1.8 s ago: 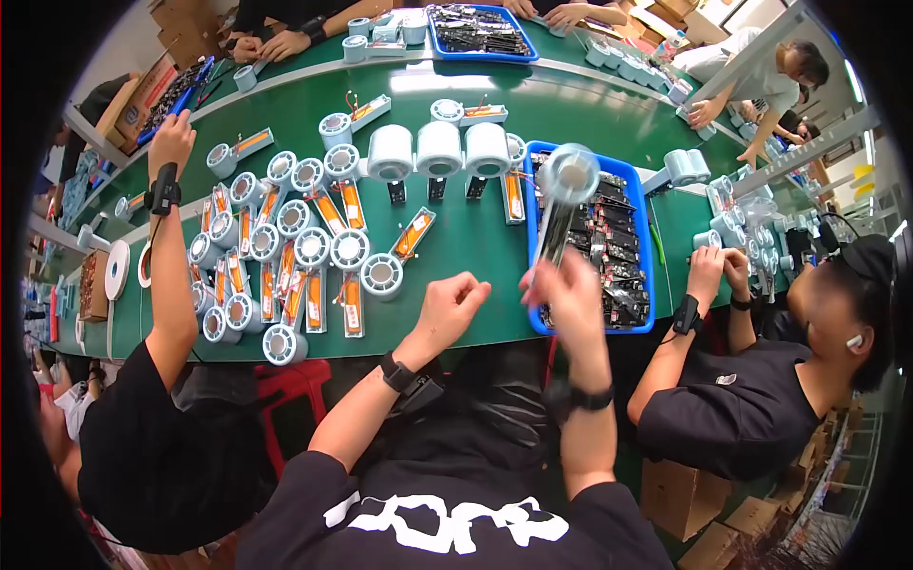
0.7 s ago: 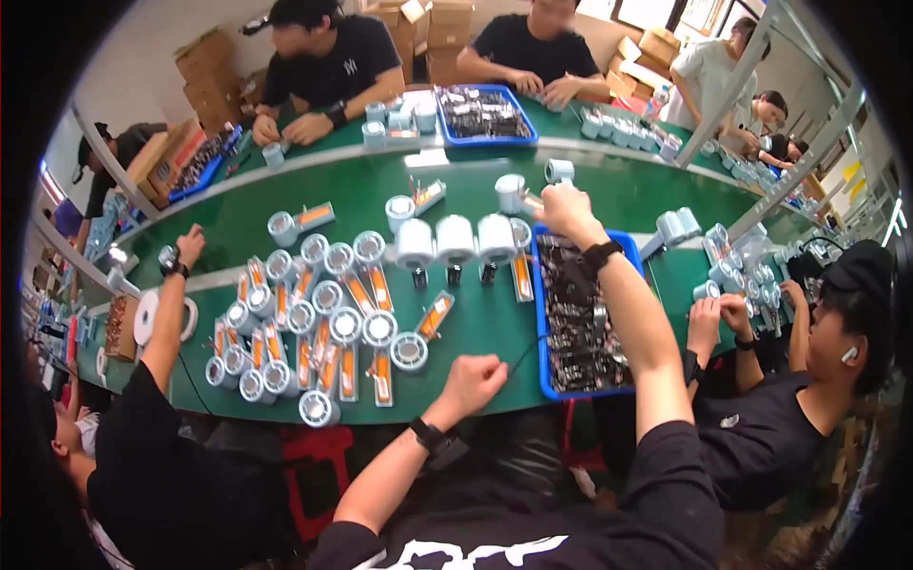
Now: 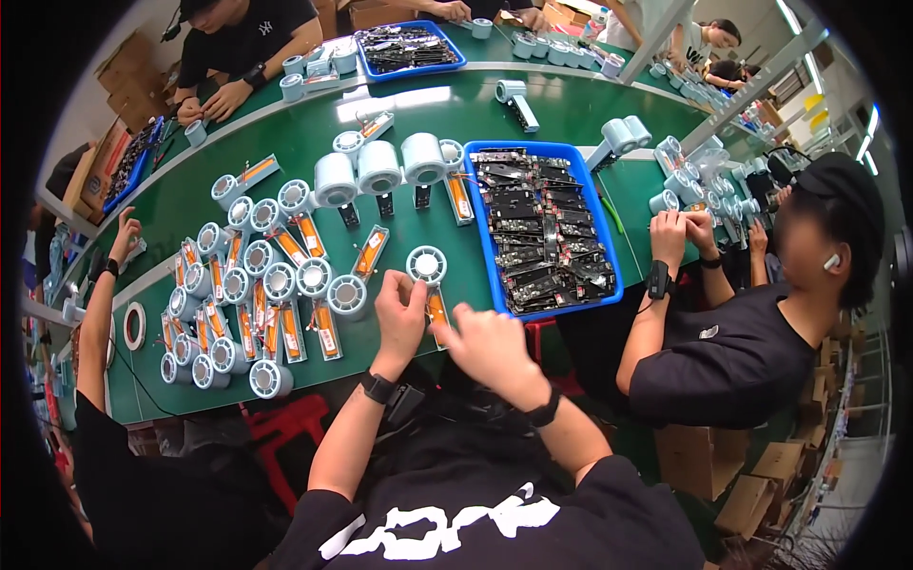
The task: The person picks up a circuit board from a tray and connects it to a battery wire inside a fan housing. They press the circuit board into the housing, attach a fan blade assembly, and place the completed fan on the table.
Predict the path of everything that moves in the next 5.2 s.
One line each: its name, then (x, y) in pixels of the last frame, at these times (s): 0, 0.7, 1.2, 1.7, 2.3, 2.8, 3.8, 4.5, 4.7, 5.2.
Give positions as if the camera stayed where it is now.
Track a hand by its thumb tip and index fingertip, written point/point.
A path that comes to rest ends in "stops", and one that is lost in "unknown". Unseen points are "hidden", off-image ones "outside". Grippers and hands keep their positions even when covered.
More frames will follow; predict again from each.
narrow black circuit board: hidden (524, 215) (424, 352) (402, 337) (406, 326) (411, 332) (408, 323) stops
left hand: (418, 279)/(408, 291) (424, 278)/(414, 290) (409, 329)/(421, 324) (396, 323)/(406, 306) (399, 315)/(411, 298) (407, 319)/(412, 300) (412, 328)/(406, 300) (410, 325)/(403, 299) (408, 326)/(401, 300) (413, 323)/(409, 300)
right hand: (443, 325)/(465, 322) (528, 222)/(523, 209) (441, 360)/(435, 362) (446, 309)/(430, 299) (444, 317)/(429, 307) (440, 318)/(428, 308) (419, 310)/(418, 305) (419, 309)/(415, 300) (420, 311)/(415, 301) (422, 307)/(426, 311)

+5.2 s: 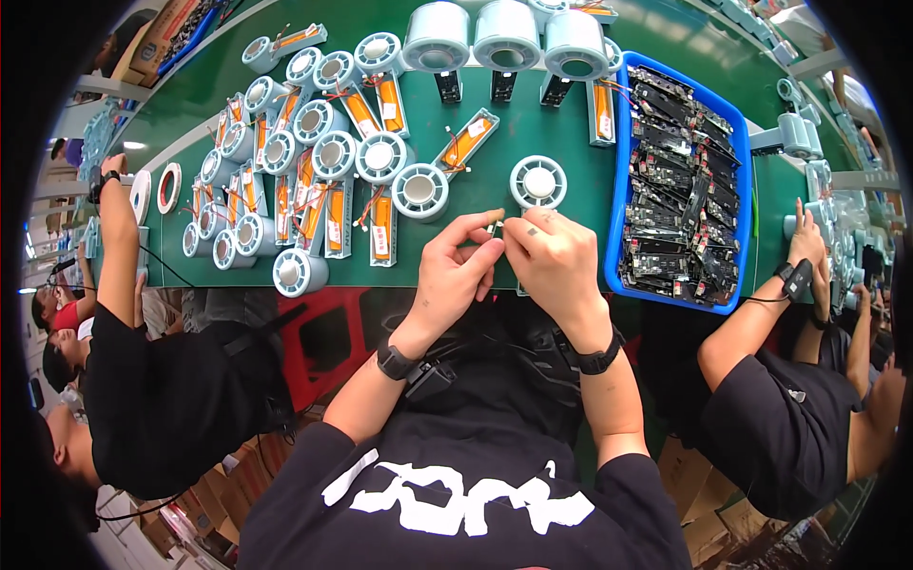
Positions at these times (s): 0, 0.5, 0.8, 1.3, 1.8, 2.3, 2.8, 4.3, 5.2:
narrow black circuit board: (492, 238) (500, 234) (502, 237) (501, 247) (497, 275) (536, 277) (572, 266) (563, 256) (571, 247)
left hand: (496, 245)/(500, 214) (502, 244)/(512, 219) (498, 245)/(510, 225) (502, 256)/(515, 234) (500, 252)/(503, 233) (539, 248)/(551, 231) (532, 234)/(540, 219) (534, 247)/(538, 237) (539, 256)/(548, 235)
right hand: (513, 230)/(518, 237) (520, 233)/(525, 235) (521, 239)/(529, 236) (519, 241)/(529, 236) (514, 295)/(517, 273) (543, 302)/(530, 275) (558, 281)/(568, 242) (552, 262)/(557, 236) (557, 244)/(567, 224)

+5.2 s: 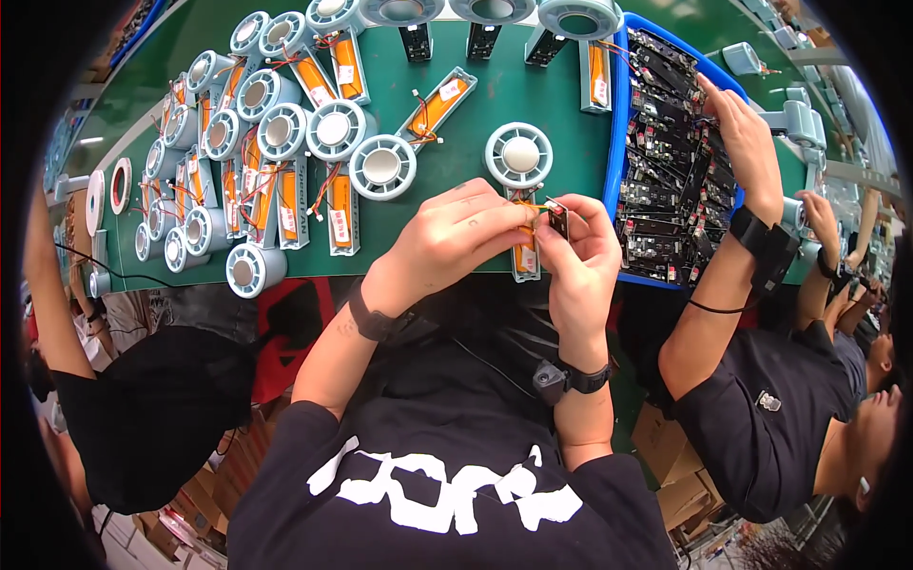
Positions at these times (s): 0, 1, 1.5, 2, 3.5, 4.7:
narrow black circuit board: (558, 225) (549, 236) (545, 231) (538, 224) (559, 207) (551, 227)
left hand: (521, 234)/(533, 214) (525, 226)/(526, 218) (522, 229)/(519, 219) (522, 221)/(520, 212) (521, 213)/(526, 198) (523, 222)/(531, 211)
right hand: (542, 222)/(554, 199) (530, 241)/(547, 208) (527, 240)/(544, 212) (528, 236)/(534, 211) (541, 206)/(553, 183) (547, 235)/(549, 209)

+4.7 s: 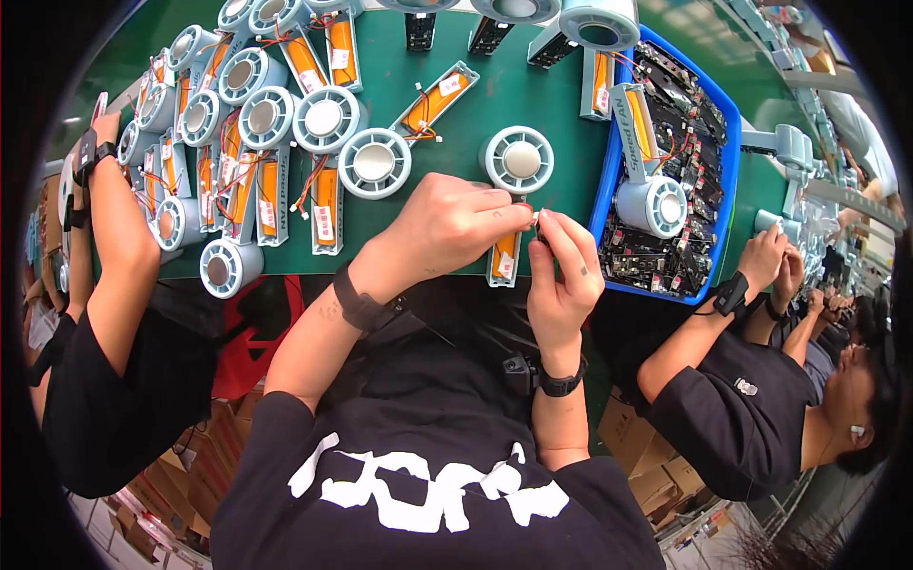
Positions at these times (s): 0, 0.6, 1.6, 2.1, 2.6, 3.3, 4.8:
narrow black circuit board: (541, 231) (530, 225) (513, 226) hidden hidden (536, 222) hidden
left hand: (512, 225)/(522, 215) (513, 224)/(513, 212) (488, 215)/(514, 200) (487, 217)/(507, 202) (489, 211)/(504, 200) (515, 218)/(531, 203) (467, 209)/(475, 216)
right hand: (535, 238)/(540, 213) (527, 237)/(536, 211) (511, 236)/(525, 216) (519, 239)/(528, 215) (519, 239)/(524, 217) (541, 233)/(540, 211) (507, 255)/(507, 218)

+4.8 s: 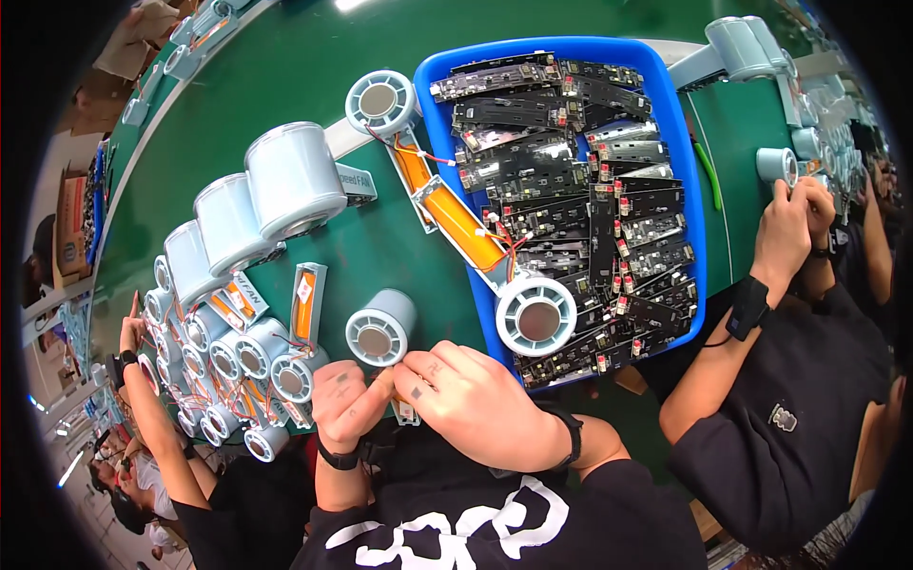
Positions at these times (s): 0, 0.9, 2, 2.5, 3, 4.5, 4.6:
left hand: (387, 362)/(387, 373) (427, 356)/(390, 351) (418, 351)/(391, 341) (392, 350)/(385, 349) (411, 360)/(408, 345) (411, 368)/(404, 336) (410, 367)/(404, 334)
right hand: (423, 399)/(405, 373) (444, 368)/(434, 346) (440, 360)/(428, 338) (444, 349)/(434, 329) (449, 370)/(434, 353) (456, 369)/(422, 362) (454, 370)/(421, 363)

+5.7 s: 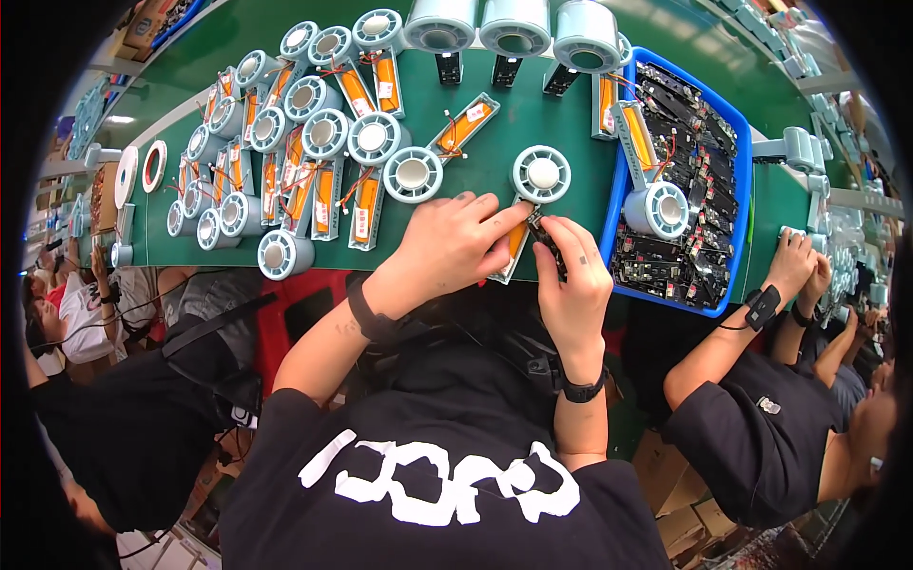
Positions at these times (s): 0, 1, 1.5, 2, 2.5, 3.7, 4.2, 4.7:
light blue fan housing with orange battery: (531, 198) (532, 200) (529, 198) (514, 196) (538, 205) (509, 204) (535, 204) (745, 50)
narrow black circuit board: (549, 245) (542, 237) (531, 237) (528, 250) (549, 259) (510, 258) (522, 256) (730, 91)
left hand: (496, 238)/(522, 207) (506, 249)/(523, 222) (508, 235)/(515, 207) (531, 242)/(532, 222) (546, 260)/(541, 222) (523, 248)/(533, 221) (527, 239)/(549, 217) (557, 215)/(543, 212)
right hand: (542, 244)/(547, 220) (533, 229)/(545, 213) (524, 238)/(545, 208) (526, 282)/(557, 241) (537, 309)/(562, 275) (505, 298)/(525, 263) (496, 296)/(507, 261) (691, 115)/(694, 111)

